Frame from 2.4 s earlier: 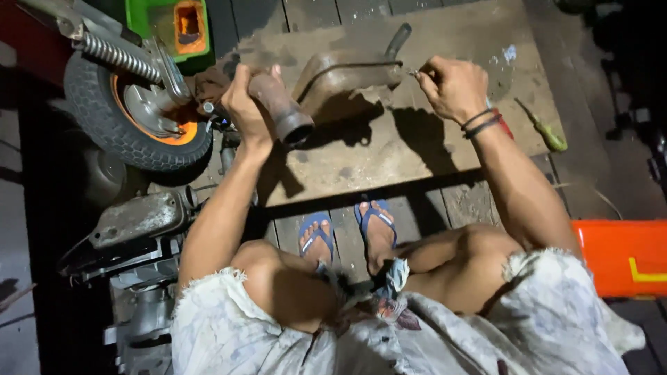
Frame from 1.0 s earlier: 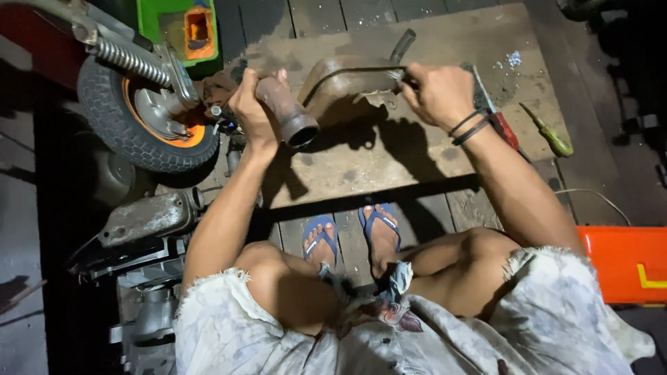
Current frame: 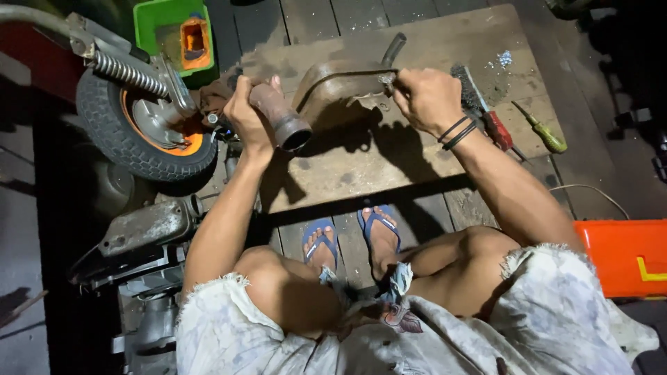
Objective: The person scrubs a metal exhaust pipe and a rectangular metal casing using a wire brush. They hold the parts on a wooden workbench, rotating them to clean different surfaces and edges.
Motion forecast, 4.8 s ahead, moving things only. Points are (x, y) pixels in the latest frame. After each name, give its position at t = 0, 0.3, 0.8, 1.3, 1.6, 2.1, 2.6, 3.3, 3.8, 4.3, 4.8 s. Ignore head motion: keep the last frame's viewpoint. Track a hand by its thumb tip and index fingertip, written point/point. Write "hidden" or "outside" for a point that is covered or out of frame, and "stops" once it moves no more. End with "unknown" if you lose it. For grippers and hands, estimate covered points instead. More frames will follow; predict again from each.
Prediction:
small wire brush: (394, 81) (400, 80) (406, 80) (423, 77) (423, 78) (405, 84) (403, 84) (401, 77) (387, 72) (413, 63) (415, 68)
left hand: (279, 80)/(264, 94) (279, 80)/(264, 99) (277, 79)/(264, 97) (273, 71)/(256, 96) (275, 76)/(259, 96) (272, 73)/(260, 79) (273, 72)/(261, 86) (273, 76)/(266, 82) (276, 80)/(267, 93) stops
right hand: (396, 85)/(405, 91) (402, 80)/(416, 88) (407, 82)/(419, 89) (423, 81)/(429, 82) (422, 80)/(432, 87) (410, 88)/(418, 95) (415, 93)/(421, 95) (413, 76)/(417, 86) (387, 69)/(403, 69) (405, 58)/(430, 72) (409, 62)/(429, 73)

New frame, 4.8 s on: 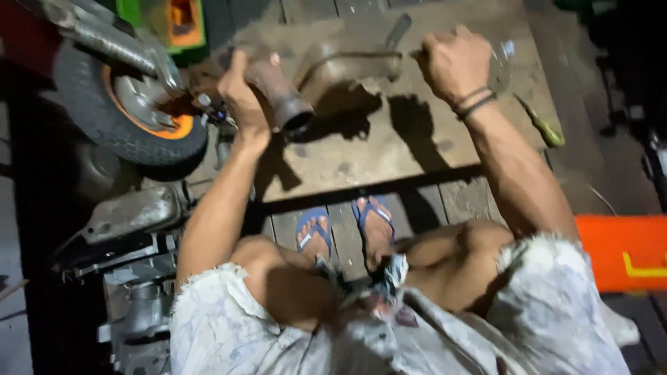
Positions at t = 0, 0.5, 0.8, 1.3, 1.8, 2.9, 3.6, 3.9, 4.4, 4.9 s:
small wire brush: (420, 53) (410, 61) (411, 63) (420, 66) (418, 64) (414, 54) (344, 52) (334, 52) (358, 47) (337, 50)
left hand: (275, 56)/(265, 70) (278, 56)/(263, 73) (278, 58)/(263, 74) (273, 54)/(262, 69) (275, 52)/(261, 67) (275, 57)/(261, 71) (272, 51)/(263, 54) (272, 50)/(263, 57) (270, 49)/(261, 64) (273, 52)/(263, 62)
right hand: (414, 46)/(434, 59) (409, 60)/(422, 71) (412, 60)/(419, 68) (416, 61)/(430, 64) (413, 59)/(429, 64) (422, 49)/(427, 54) (373, 41)/(367, 51) (360, 49)/(356, 52) (357, 36)/(380, 47) (351, 52)/(357, 54)

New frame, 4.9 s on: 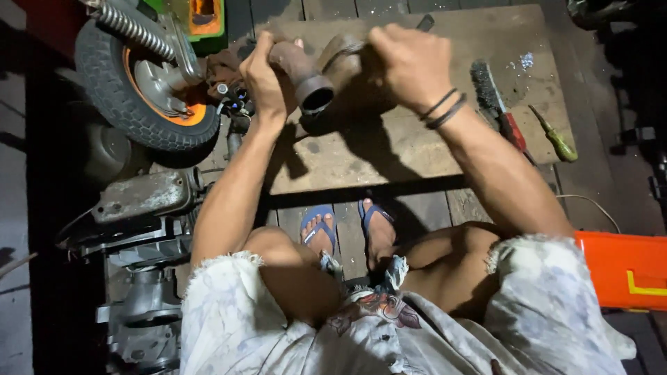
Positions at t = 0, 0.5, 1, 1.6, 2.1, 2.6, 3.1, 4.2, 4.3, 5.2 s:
rusty exhaust muffler with curved pipe: (350, 71) (350, 71) (352, 76) (345, 73) (347, 72) (348, 71) (347, 70) (344, 116) stops
small wire brush: (363, 46) (367, 54) (370, 50) (367, 44) (351, 46) (369, 45) (370, 43) (372, 52) (360, 51) (357, 66)
left hand: (301, 43)/(290, 53) (297, 42)/(287, 61) (302, 45)/(290, 58) (296, 41)/(287, 53) (295, 42)/(287, 58) (297, 41)/(284, 55) (286, 38)/(287, 54) (299, 51)/(289, 43) (301, 50)/(287, 45) (299, 49)/(285, 34)
right hand: (376, 49)/(382, 51) (374, 53)/(388, 64) (409, 49)/(392, 52) (367, 38)/(388, 45) (352, 53)/(371, 54) (383, 52)/(392, 47) (379, 39)/(395, 45) (371, 52)/(383, 46) (358, 50)/(370, 45) (356, 59)/(373, 55)

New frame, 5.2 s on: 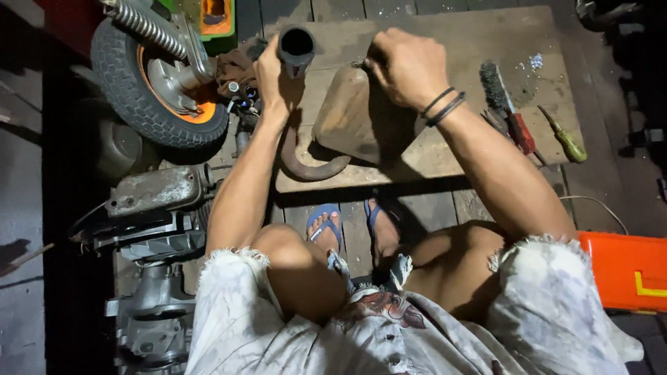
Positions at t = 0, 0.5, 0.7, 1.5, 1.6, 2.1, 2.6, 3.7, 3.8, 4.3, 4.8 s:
rusty exhaust muffler with curved pipe: (356, 115) (357, 111) (357, 111) (363, 108) (362, 107) (353, 110) (356, 105) (352, 100) (352, 97) (349, 83) (349, 80)
small wire brush: (367, 65) (396, 73) (426, 79) (453, 100) (454, 103) (437, 117) (428, 110) (428, 120) (427, 119) (422, 115) (421, 119)
left hand: (310, 47)/(296, 32) (302, 53)/(292, 42) (300, 52)/(293, 45) (297, 43)/(283, 53) (301, 42)/(284, 51) (288, 63)/(261, 60) (288, 90)/(262, 71) (295, 140)/(283, 132) (295, 135)/(287, 130) (289, 115)/(289, 111) (286, 108)/(286, 106)
right hand: (365, 57)/(383, 54) (395, 67)/(405, 67) (420, 72)/(439, 76) (452, 100)/(458, 102) (453, 103)/(460, 106) (441, 120)/(441, 113) (432, 110)/(433, 108) (429, 123)/(434, 123) (428, 123)/(429, 121) (426, 119)/(426, 117) (424, 123)/(424, 119)

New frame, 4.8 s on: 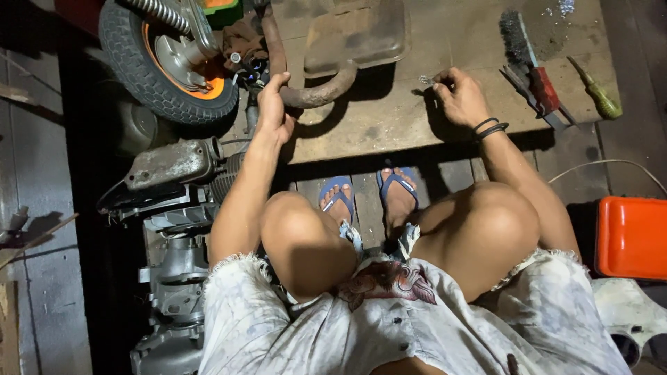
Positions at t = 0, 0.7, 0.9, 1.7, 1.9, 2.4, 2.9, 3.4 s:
rusty exhaust muffler with curved pipe: (352, 40) (352, 34) (350, 35) (357, 44) (359, 41) (397, 34) (402, 40) (404, 40)
small wire brush: (434, 80) (429, 39) (401, 46) (431, 35) (431, 30) (479, 18) (422, 84) (414, 93)
left hand: (288, 74)/(288, 73) (281, 69)/(287, 61) (289, 74)/(270, 61) (304, 121)/(288, 87) (336, 110)/(320, 88) (353, 78)/(356, 79) (380, 120)/(365, 98) (387, 116)/(363, 97)
right hand: (437, 83)/(438, 80) (434, 40)/(437, 43) (402, 49)/(411, 44) (420, 50)/(431, 40) (419, 46)/(434, 36) (463, 31)/(477, 23) (427, 91)/(426, 86) (418, 99)/(414, 100)

